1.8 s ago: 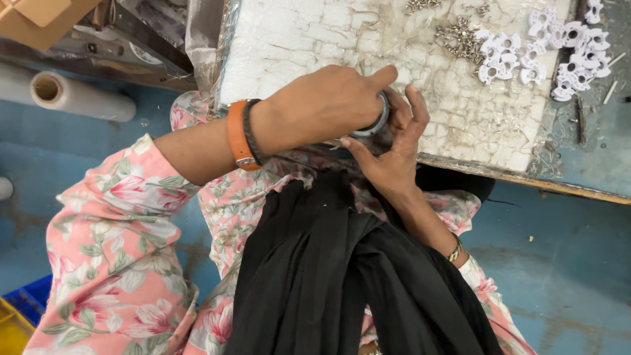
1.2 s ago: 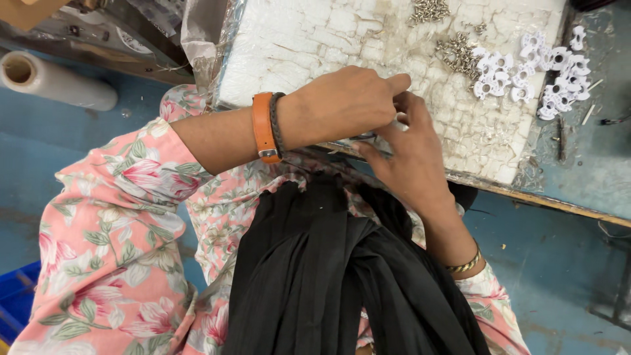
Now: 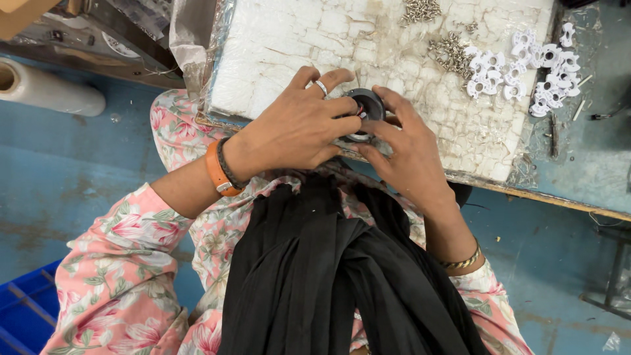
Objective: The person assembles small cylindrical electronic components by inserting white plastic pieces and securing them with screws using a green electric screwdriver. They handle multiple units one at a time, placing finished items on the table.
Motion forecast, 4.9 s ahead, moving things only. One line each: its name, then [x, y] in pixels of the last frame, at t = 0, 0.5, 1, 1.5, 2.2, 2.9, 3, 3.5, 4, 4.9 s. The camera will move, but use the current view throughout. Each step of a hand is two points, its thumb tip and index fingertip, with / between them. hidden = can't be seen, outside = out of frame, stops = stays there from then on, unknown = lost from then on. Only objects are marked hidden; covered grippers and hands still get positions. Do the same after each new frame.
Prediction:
black cylindrical housing with wire: [362, 114] [364, 119] [357, 127] [380, 153] [387, 164] [389, 163] [386, 159] [351, 124] [350, 118] [348, 120]
left hand: [335, 148]/[350, 127] [347, 170]/[358, 136] [344, 161]/[346, 142] [341, 163]/[345, 156] [346, 168]/[337, 163] [350, 173]/[344, 164] [347, 165]/[339, 159] [323, 137]/[327, 128] [326, 136]/[329, 129] [324, 141]/[340, 129]
right hand: [356, 149]/[361, 125] [394, 139]/[405, 114] [391, 139]/[400, 114] [404, 99]/[360, 109] [390, 84]/[389, 75] [382, 91]/[384, 80] [384, 91]/[385, 79] [395, 99]/[402, 77] [370, 126]/[374, 116] [376, 139]/[384, 124]

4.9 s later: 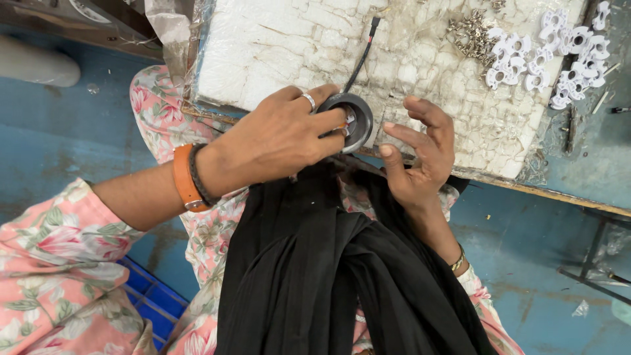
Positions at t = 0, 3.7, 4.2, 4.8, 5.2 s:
black cylindrical housing with wire: [346, 122] [342, 113] [341, 110] stops
left hand: [319, 146]/[338, 133] [327, 139]/[330, 133] [336, 144]/[333, 130] stops
right hand: [377, 143]/[387, 126] outside outside outside outside

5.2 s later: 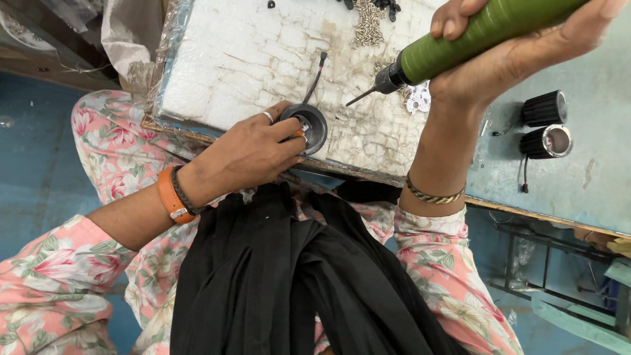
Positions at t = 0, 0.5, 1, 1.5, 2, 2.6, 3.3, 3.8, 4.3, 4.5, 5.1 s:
black cylindrical housing with wire: [303, 129] [303, 128] [306, 124] [304, 123] [307, 126] [306, 125] [303, 125] [320, 116] [319, 108] stops
green electric screwdriver: [473, 35] [484, 44] [460, 117] [442, 112] [447, 81] [426, 67] [451, 53] [491, 54] [531, 54] [553, 54] [475, 99]
left hand: [296, 160]/[294, 148] [302, 164]/[297, 145] [314, 167]/[298, 147] [309, 158]/[299, 144] [303, 159]/[296, 147] [302, 157]/[297, 144] [302, 156]/[299, 141] [313, 147]/[317, 132] [318, 143]/[319, 124] [328, 150]/[319, 124] [325, 139]/[319, 123]
right hand: [601, 34]/[494, 4] outside/[517, 15] [593, 108]/[552, 112] [577, 98]/[523, 84] [616, 100]/[508, 42] [587, 99]/[457, 39] [615, 60]/[497, 16] unknown

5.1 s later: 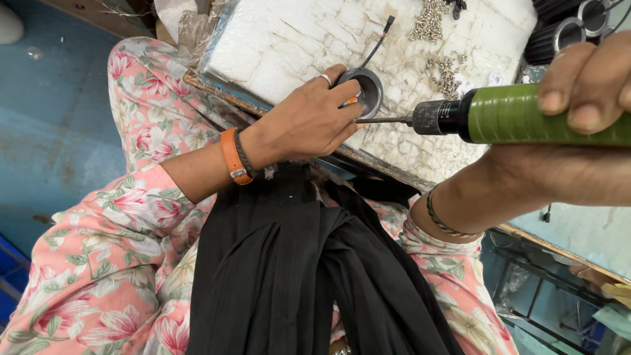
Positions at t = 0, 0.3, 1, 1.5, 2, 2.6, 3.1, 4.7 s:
black cylindrical housing with wire: [359, 94] [360, 94] [359, 99] [358, 118] [360, 122] [355, 121] stops
green electric screwdriver: [523, 114] [522, 113] hidden hidden [530, 143] [525, 144] [496, 143] [514, 122]
left hand: [358, 129]/[353, 112] [359, 128]/[353, 112] [335, 132]/[363, 99] [356, 160]/[363, 124] [329, 144]/[340, 129] [325, 142]/[340, 132] [324, 143]/[335, 132] [344, 153]/[361, 89]

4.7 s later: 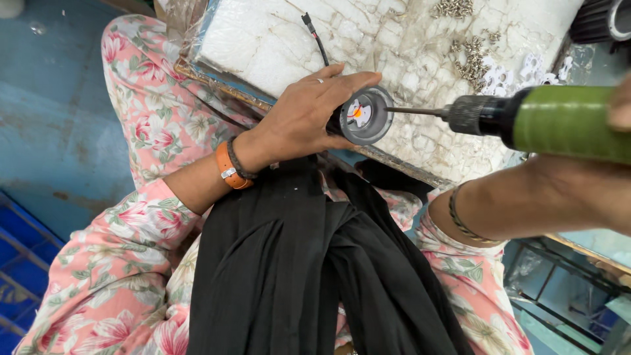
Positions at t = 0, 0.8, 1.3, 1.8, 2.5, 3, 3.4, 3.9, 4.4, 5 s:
black cylindrical housing with wire: [364, 115] [361, 112] [362, 111] [362, 110] [359, 106] [362, 101] [365, 106] [367, 112] [367, 109] [365, 95]
green electric screwdriver: [552, 120] [495, 86] [480, 86] [499, 100] [521, 116] [517, 118] [504, 135] [517, 121] hidden hidden
left hand: [355, 146]/[377, 76] [354, 144]/[371, 73] [359, 143]/[373, 73] [358, 140]/[371, 72] [359, 136]/[367, 68] [362, 134]/[363, 60] [359, 140]/[366, 69] [360, 146]/[372, 77] [360, 147]/[359, 119] [351, 135]/[331, 92]
right hand: outside outside/[603, 61] outside/[557, 68] unknown

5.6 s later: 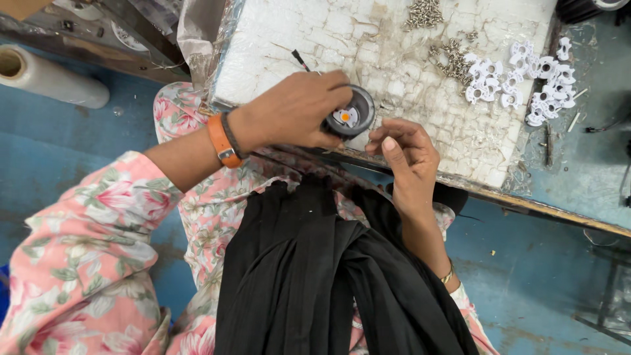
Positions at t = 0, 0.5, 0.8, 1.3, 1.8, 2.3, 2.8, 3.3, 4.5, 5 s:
black cylindrical housing with wire: [349, 110] [391, 162] [380, 147] [360, 140] [364, 138] [364, 139] [364, 140] [356, 141] [402, 157] [410, 166]
left hand: [335, 143]/[336, 104] [367, 177]/[369, 151] [372, 179]/[356, 143] [339, 161]/[342, 136] [343, 151]/[345, 135] [337, 159]/[352, 134] [342, 164]/[354, 130] [343, 164]/[350, 136] [380, 186]/[399, 164] [384, 193]/[405, 175]
right hand: [387, 142]/[385, 127] [364, 173]/[376, 149] [352, 176]/[347, 175] [363, 173]/[364, 172] [349, 174]/[361, 146] [356, 169]/[362, 149] [355, 173]/[363, 151] [352, 170]/[360, 151] [396, 175]/[403, 160] [393, 166]/[417, 150]

